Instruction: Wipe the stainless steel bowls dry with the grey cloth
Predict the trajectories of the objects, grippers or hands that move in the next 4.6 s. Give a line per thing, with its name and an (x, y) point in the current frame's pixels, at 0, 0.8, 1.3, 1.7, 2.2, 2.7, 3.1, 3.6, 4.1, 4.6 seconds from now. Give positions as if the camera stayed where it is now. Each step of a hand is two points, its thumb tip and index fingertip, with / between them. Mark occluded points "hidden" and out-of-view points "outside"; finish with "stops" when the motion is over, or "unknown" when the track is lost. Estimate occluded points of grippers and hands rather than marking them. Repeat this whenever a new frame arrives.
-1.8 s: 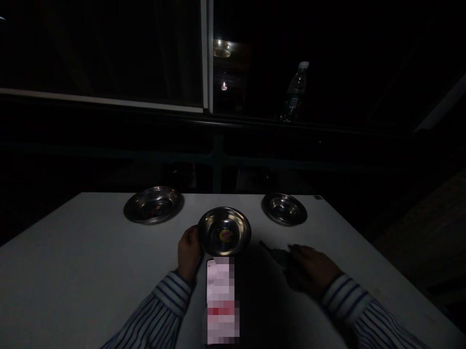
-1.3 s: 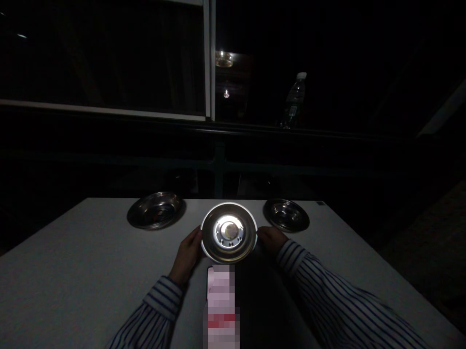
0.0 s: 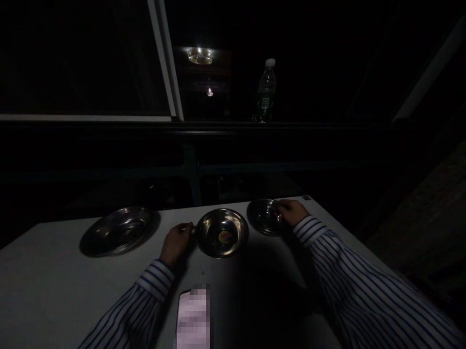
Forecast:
plain stainless steel bowl: (268, 216) (268, 216) (276, 211) (255, 207) (223, 225) (225, 231) (224, 232) (225, 233) (258, 219) (268, 216)
left hand: (195, 223)/(194, 227) (250, 207)/(246, 213) (255, 198)/(252, 205) (233, 194)/(230, 203) (201, 210)/(199, 221) (206, 220)/(200, 223) (198, 220)/(196, 231) (200, 230)/(204, 234) (235, 216)/(238, 218) (247, 213)/(250, 216)
right hand: (277, 208)/(271, 207) (291, 213)/(287, 215) (299, 208)/(294, 211) (283, 202)/(278, 205) (250, 218)/(248, 223) (249, 226)/(248, 227) (248, 224)/(249, 228) (251, 228)/(249, 235) (282, 217)/(279, 222) (291, 216)/(286, 218)

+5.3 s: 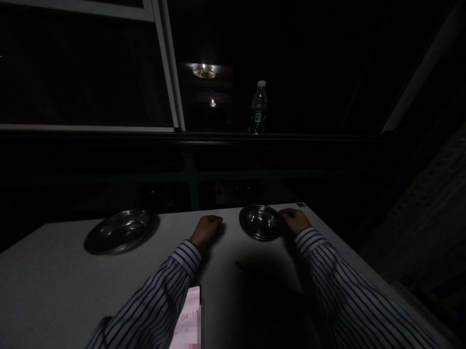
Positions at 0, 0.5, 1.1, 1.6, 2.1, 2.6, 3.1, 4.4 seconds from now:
steel bowl with reddish sticker: (119, 232) (119, 232) (119, 232) (119, 232) (117, 235) (124, 235) (125, 235) (135, 234)
left hand: (223, 219)/(225, 223) (174, 248)/(180, 246) (151, 276)/(158, 273) (108, 273)/(118, 269) (88, 259)/(92, 254) (87, 253)/(93, 248) (87, 254)/(94, 248) unknown
right hand: (282, 215)/(277, 214) (228, 235)/(222, 233) (197, 254)/(195, 253) (171, 251)/(168, 250) (141, 246)/(142, 248) (151, 225)/(155, 223) (153, 221)/(156, 219) (158, 220)/(158, 220)

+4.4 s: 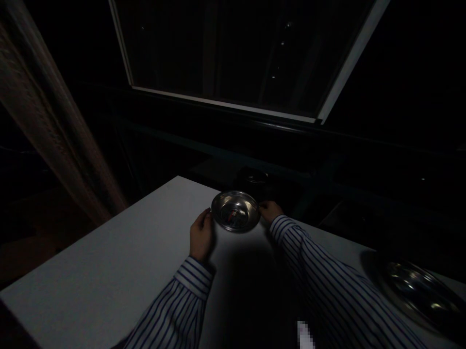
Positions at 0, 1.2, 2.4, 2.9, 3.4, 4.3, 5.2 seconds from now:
steel bowl with reddish sticker: (235, 211) (235, 201) (312, 263) (321, 267) (338, 275) (349, 263) (349, 263)
right hand: (260, 209)/(256, 207) (259, 204)/(263, 202) outside/(405, 318) outside outside/(451, 335) (436, 275)/(415, 266) (448, 262)/(422, 248)

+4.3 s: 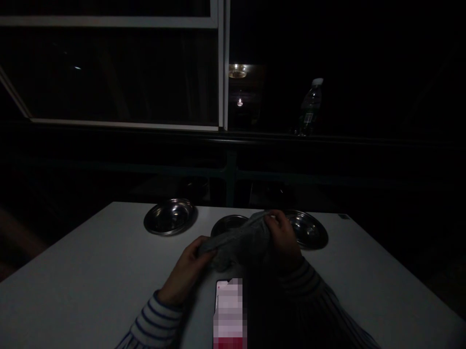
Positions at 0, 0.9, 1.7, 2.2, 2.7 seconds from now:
grey cloth: (242, 245) (226, 239) (211, 268) (216, 259) (229, 247)
left hand: (217, 249)/(219, 245) (207, 233)/(204, 242) (191, 216)/(201, 221) (223, 204)/(222, 217) (233, 243)/(237, 227)
right hand: (264, 214)/(264, 214) (252, 205)/(243, 201) (237, 213)/(234, 207) (219, 257)/(221, 225) (236, 231)/(229, 218)

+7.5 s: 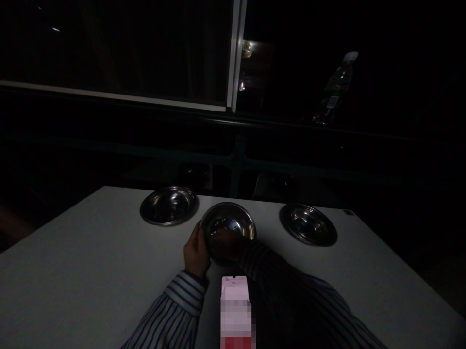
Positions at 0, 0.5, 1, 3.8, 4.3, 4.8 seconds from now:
grey cloth: hidden (225, 219) (215, 240) (229, 255) (213, 232) (204, 241)
left hand: (202, 230)/(202, 221) (204, 231)/(204, 220) (203, 231)/(203, 221) (194, 229)/(195, 221) (194, 229)/(198, 223) (189, 228)/(199, 225)

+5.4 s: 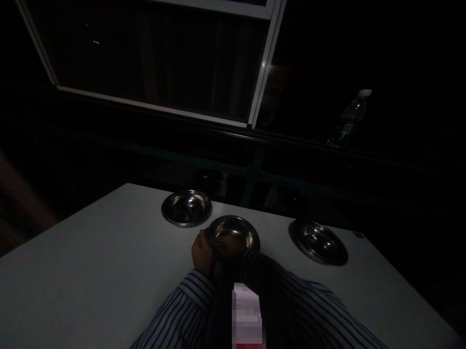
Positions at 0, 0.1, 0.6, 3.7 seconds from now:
grey cloth: (216, 244) (216, 241) (214, 237) (260, 257)
right hand: (214, 243)/(209, 244) (215, 242)/(211, 241) (216, 233)/(213, 231) (238, 251)/(234, 248)

